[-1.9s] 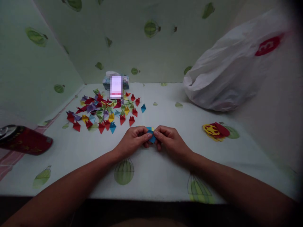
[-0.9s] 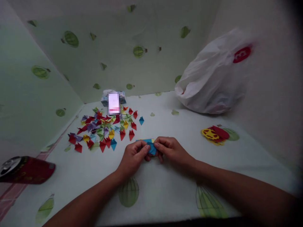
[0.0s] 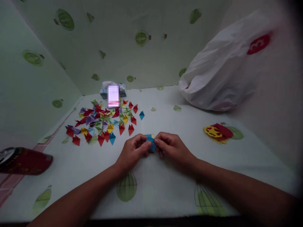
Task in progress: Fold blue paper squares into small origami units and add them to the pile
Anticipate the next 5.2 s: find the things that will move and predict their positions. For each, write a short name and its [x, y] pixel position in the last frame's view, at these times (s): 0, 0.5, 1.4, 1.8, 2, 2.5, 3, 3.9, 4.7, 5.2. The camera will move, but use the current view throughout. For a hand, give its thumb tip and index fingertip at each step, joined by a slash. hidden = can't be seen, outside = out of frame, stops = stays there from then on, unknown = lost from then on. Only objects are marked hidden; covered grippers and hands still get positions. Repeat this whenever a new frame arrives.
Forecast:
left hand: [150, 140]/[149, 146] [151, 142]/[148, 148] [147, 138]/[145, 136] [150, 147]/[152, 143] [151, 148]/[152, 143] [151, 145]/[151, 146] [152, 144]/[150, 144] [150, 144]/[148, 146] [148, 143]/[143, 145] [149, 143]/[145, 146]
right hand: [153, 139]/[157, 147] [151, 143]/[155, 148] [152, 146]/[150, 149] [153, 142]/[155, 142] [154, 140]/[156, 139] [155, 140]/[157, 140] [154, 140]/[157, 138] [154, 140]/[157, 149] [152, 139]/[156, 148] [152, 144]/[156, 149]

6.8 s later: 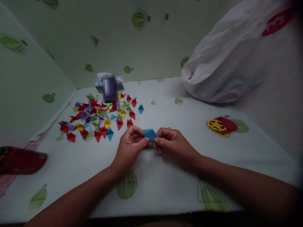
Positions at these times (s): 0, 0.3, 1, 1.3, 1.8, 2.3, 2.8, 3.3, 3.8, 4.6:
left hand: [151, 138]/[142, 136] [150, 137]/[141, 133] [152, 137]/[148, 142] [153, 138]/[150, 139] [152, 137]/[147, 138] [151, 138]/[146, 140] [153, 139]/[149, 131] [155, 140]/[147, 142] [155, 140]/[150, 137] [154, 141]/[150, 140]
right hand: [153, 140]/[159, 145] [153, 139]/[160, 143] [151, 138]/[156, 143] [151, 138]/[157, 142] [151, 138]/[158, 143] [152, 139]/[157, 144] [152, 141]/[158, 145] [153, 140]/[155, 140] [153, 140]/[155, 137] [155, 142]/[157, 141]

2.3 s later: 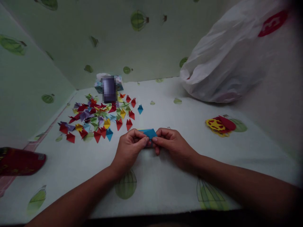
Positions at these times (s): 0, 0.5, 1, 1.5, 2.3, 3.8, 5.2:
left hand: [150, 137]/[145, 140] [152, 138]/[148, 131] [155, 140]/[147, 142] [154, 140]/[150, 137] [153, 141]/[150, 140] [154, 140]/[146, 134] [153, 142]/[148, 146]
right hand: [151, 139]/[156, 143] [151, 141]/[157, 144] [152, 139]/[155, 139] [152, 140]/[154, 137] [155, 142]/[156, 141] [152, 137]/[157, 142] [151, 140]/[155, 144]

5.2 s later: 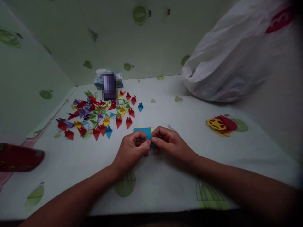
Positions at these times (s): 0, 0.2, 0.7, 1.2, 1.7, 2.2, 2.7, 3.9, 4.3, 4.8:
left hand: [153, 140]/[147, 144] [154, 141]/[148, 146] [151, 137]/[145, 143] [150, 135]/[144, 143] [150, 134]/[145, 139] [150, 134]/[148, 141] [151, 135]/[147, 142] [152, 139]/[147, 141] [150, 136]/[146, 137] [148, 139]/[147, 141]
right hand: [151, 139]/[155, 142] [152, 138]/[155, 144] [150, 135]/[155, 145] [150, 139]/[156, 144] [152, 136]/[159, 144] [150, 136]/[158, 146] [150, 135]/[157, 144] [152, 132]/[157, 140] [151, 136]/[155, 140] [150, 139]/[154, 143]

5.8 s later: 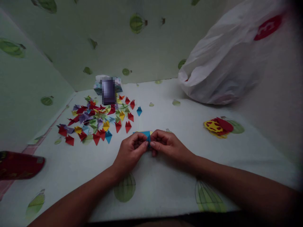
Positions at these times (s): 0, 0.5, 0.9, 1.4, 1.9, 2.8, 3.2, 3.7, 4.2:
right hand: [147, 144]/[152, 145] [150, 144]/[153, 146] [149, 143]/[153, 146] [150, 144]/[154, 146] [152, 143]/[154, 145] stops

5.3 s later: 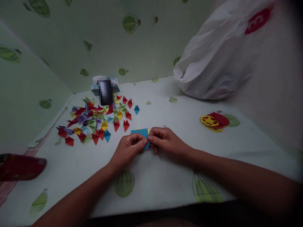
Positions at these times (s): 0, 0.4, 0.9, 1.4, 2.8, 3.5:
left hand: [149, 139]/[146, 146] [151, 142]/[145, 150] [150, 138]/[146, 147] [145, 134]/[143, 140] [147, 140]/[145, 137] [145, 139]/[142, 137]

